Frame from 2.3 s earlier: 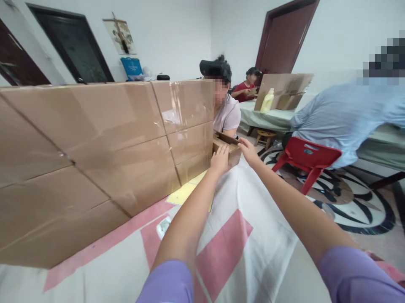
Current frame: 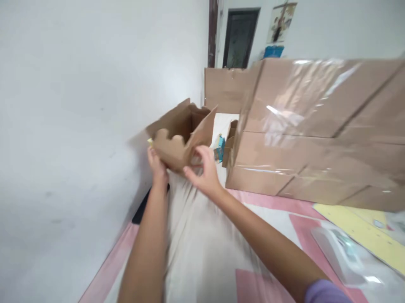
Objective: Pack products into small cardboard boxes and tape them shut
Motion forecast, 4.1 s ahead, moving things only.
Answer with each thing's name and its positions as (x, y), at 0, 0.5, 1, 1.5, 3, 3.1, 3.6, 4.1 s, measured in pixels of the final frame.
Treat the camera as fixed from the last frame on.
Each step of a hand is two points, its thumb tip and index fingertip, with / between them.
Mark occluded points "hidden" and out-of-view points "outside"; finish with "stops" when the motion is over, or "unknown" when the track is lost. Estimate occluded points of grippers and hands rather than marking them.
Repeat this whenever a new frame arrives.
small brown cardboard box: (182, 137) outside hidden hidden outside outside outside outside
yellow snack carton: (151, 143) (181, 168) (262, 232) hidden outside outside outside outside
right hand: (185, 170)/(191, 150) outside unknown

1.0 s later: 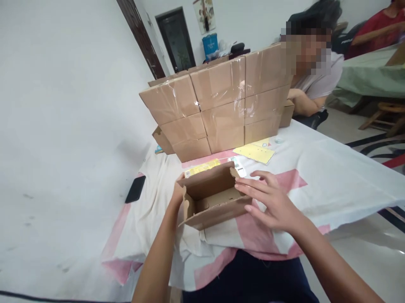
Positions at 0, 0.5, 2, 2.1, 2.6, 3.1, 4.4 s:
small brown cardboard box: (213, 197) (221, 200) (215, 205) (214, 207) (210, 204) (215, 200) (210, 197)
yellow snack carton: (160, 163) (206, 173) (209, 190) (210, 193) (210, 193) (213, 197) hidden
right hand: (247, 207)/(236, 189) (247, 194)/(244, 185) (250, 204)/(228, 195) (249, 203)/(228, 195) (247, 205)/(227, 194) (238, 202)/(228, 193) (237, 186)/(229, 173)

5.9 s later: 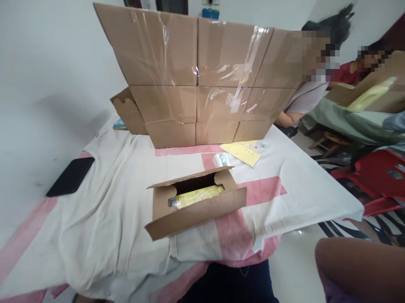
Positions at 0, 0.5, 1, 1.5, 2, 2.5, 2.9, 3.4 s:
small brown cardboard box: (196, 203) (196, 203) (196, 203) (187, 196) (176, 186) (178, 186) (177, 188) (173, 191)

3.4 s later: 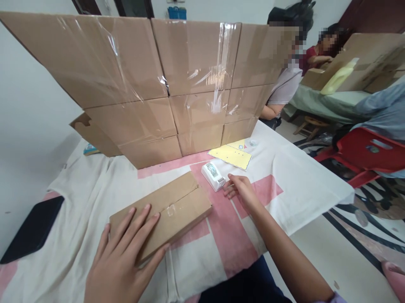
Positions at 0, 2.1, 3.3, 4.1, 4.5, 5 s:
small brown cardboard box: (163, 217) (166, 215) (198, 217) (190, 220) stops
left hand: (162, 246)/(157, 214) (159, 238)/(157, 212) (190, 231)/(199, 232) (220, 199)/(222, 204) (212, 197)/(208, 177) (212, 192)/(210, 181)
right hand: (227, 174)/(227, 186) (221, 183)/(230, 186) (223, 207)/(212, 191) (228, 200)/(223, 197) (227, 200)/(223, 198) (245, 199)/(230, 188)

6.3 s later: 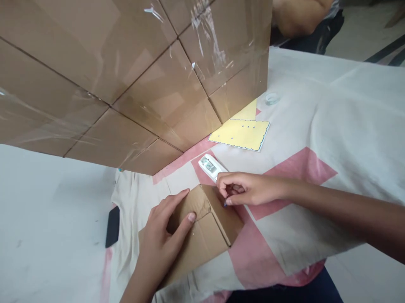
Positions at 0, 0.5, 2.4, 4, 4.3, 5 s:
small brown cardboard box: (193, 234) (197, 235) (374, 61) hidden hidden (304, 47)
small brown cardboard box: hidden hidden hidden (119, 147) (52, 231) outside
blue and white snack pack: hidden hidden hidden (102, 170) (107, 180) (123, 215)
right hand: (224, 206)/(228, 202) (221, 213)/(206, 194) (361, 96)/outside (126, 167)/(124, 157) (80, 248)/(67, 252) outside

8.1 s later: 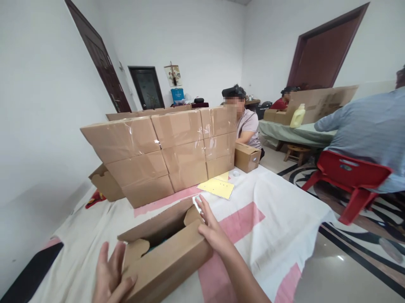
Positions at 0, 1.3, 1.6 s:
left hand: (127, 257)/(108, 240) (151, 269)/(151, 235) (153, 268)/(152, 234)
right hand: (198, 229)/(198, 195) (199, 204)/(204, 208) (199, 203)/(202, 207)

